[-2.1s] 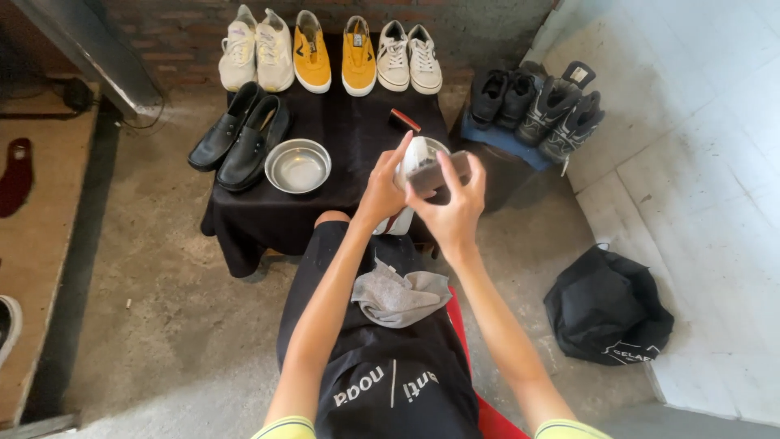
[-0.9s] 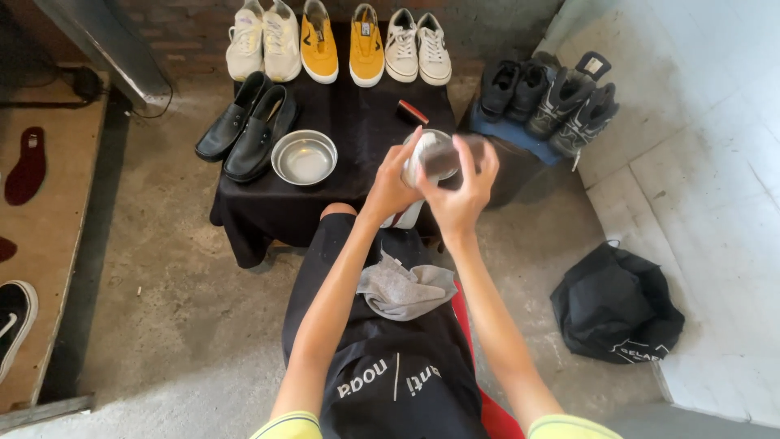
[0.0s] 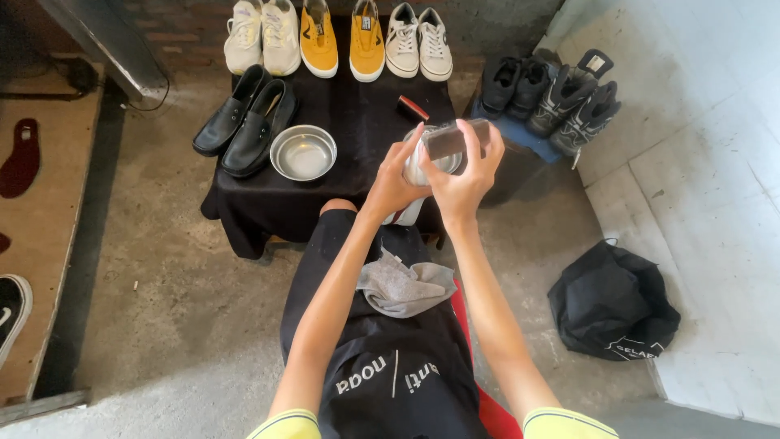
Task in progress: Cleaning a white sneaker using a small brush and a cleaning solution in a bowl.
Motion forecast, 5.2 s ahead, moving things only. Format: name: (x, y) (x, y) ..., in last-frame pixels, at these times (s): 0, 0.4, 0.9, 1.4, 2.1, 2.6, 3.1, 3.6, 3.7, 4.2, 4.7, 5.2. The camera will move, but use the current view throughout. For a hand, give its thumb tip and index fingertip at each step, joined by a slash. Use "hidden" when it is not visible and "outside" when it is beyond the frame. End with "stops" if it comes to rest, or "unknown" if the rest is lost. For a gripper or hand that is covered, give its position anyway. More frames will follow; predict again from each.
dark brown shoe brush: (456, 139) (453, 153) (454, 151) (449, 159) (445, 165) (439, 172) (439, 170) (444, 163) (447, 149) (445, 135) (441, 133) (440, 140)
left hand: (443, 187)/(422, 124) (435, 184)/(415, 123) (437, 186)/(416, 124) (432, 181)/(410, 120) (428, 177)/(407, 116) (421, 174)/(398, 114) (419, 175)/(398, 110) (428, 178)/(403, 115) (430, 179)/(404, 114) (433, 178)/(408, 107) (429, 180)/(403, 107) (427, 177)/(399, 103)
right hand: (423, 144)/(460, 123) (423, 158)/(459, 138) (424, 154)/(457, 135) (422, 161)/(454, 144) (416, 169)/(449, 150) (411, 174)/(441, 158) (412, 172)/(443, 156) (417, 164)/(449, 148) (417, 153)/(451, 137) (415, 140)/(449, 124) (411, 137)/(445, 120) (409, 143)/(443, 126)

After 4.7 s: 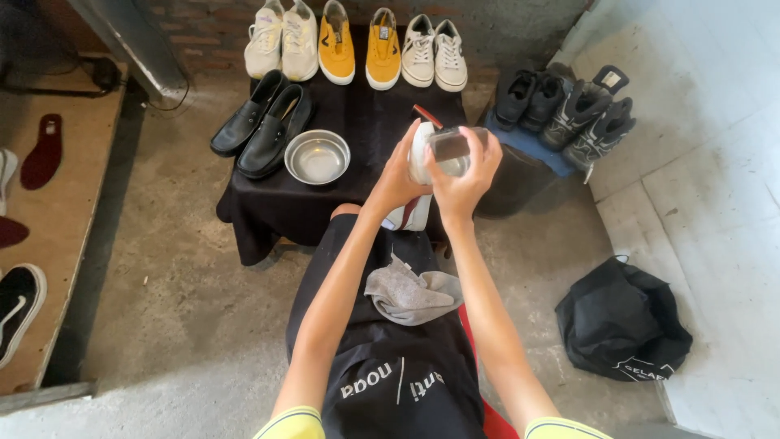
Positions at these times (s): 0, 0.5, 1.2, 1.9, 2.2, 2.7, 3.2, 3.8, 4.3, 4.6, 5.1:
white sneaker with red stripe: (417, 177) (415, 175) (417, 174) (418, 175) (423, 181) (427, 184) stops
dark brown shoe brush: (457, 143) (456, 149) (453, 178) (457, 144) (454, 140) (449, 149) (448, 125) (441, 140) (446, 126) (446, 130) (447, 119)
left hand: (443, 188)/(419, 116) (441, 185)/(416, 112) (439, 186)/(413, 111) (439, 198)/(415, 117) (452, 194)/(427, 131) (456, 199)/(434, 138) stops
right hand: (426, 145)/(462, 130) (424, 151)/(459, 136) (427, 179)/(457, 165) (428, 161)/(455, 129) (435, 174)/(450, 117) (445, 187)/(440, 132) (437, 162)/(441, 105) (436, 177)/(431, 116) (433, 162)/(439, 107) (435, 165)/(437, 111) (433, 147)/(438, 99)

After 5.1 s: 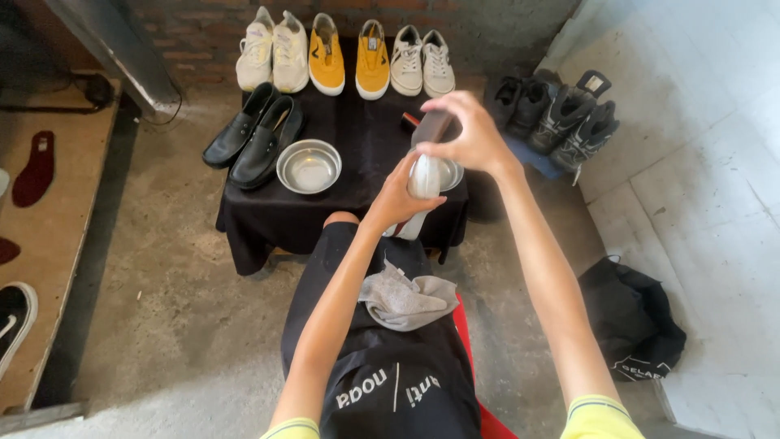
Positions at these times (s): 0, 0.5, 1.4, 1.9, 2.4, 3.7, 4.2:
left hand: (446, 205)/(421, 148) (447, 207)/(425, 148) (447, 205)/(423, 146) (445, 199)/(414, 133) (450, 204)/(418, 136) (447, 200)/(403, 129) (446, 194)/(405, 125)
right hand: (420, 155)/(424, 108) (426, 146)/(432, 109) (426, 141)/(431, 108) (429, 138)/(437, 105) (425, 137)/(424, 113) (426, 162)/(420, 118) (419, 164)/(427, 101)

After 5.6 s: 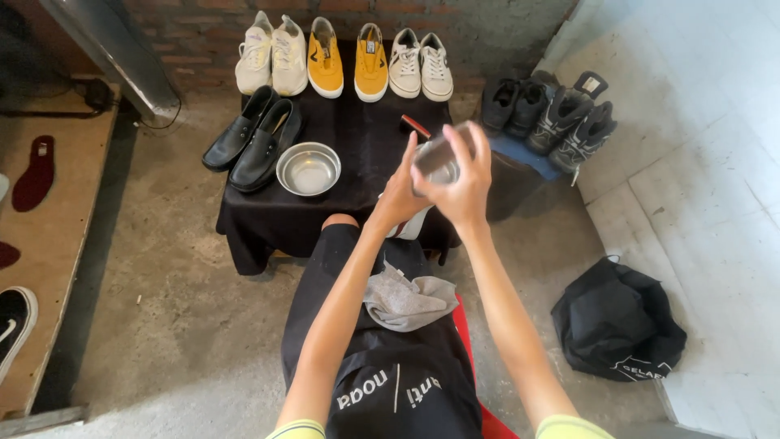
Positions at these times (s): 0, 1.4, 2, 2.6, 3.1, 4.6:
dark brown shoe brush: (442, 152) (429, 152) (425, 162) (437, 141) (438, 151) (435, 144)
right hand: (414, 165)/(448, 130) (432, 187)/(414, 140) (429, 202)/(407, 139) (435, 177)/(424, 115) (440, 187)/(422, 131) (436, 177)/(417, 136)

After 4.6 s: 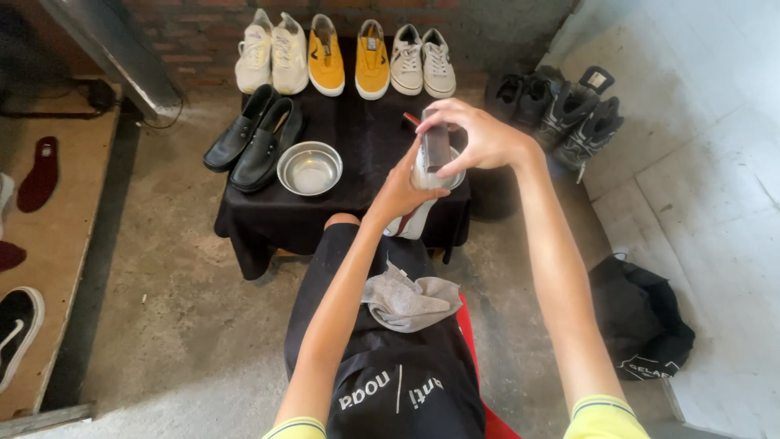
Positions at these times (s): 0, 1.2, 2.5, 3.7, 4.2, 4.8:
dark brown shoe brush: (436, 143) (435, 134) (439, 121) (442, 131) (442, 135) (443, 120)
right hand: (438, 177)/(418, 135) (428, 170)/(423, 119) (426, 139)/(428, 102) (430, 165)/(433, 113) (436, 168)/(431, 117) (430, 144)/(435, 104)

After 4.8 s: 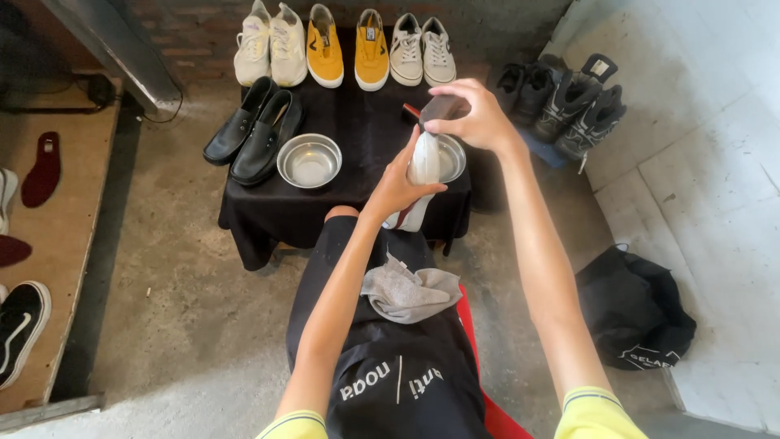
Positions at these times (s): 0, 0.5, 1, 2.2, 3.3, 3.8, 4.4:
right hand: (428, 134)/(433, 93) (426, 128)/(430, 93) (425, 122)/(426, 95) (425, 115)/(420, 99) (428, 111)/(420, 98) (429, 125)/(418, 100) (420, 133)/(422, 87)

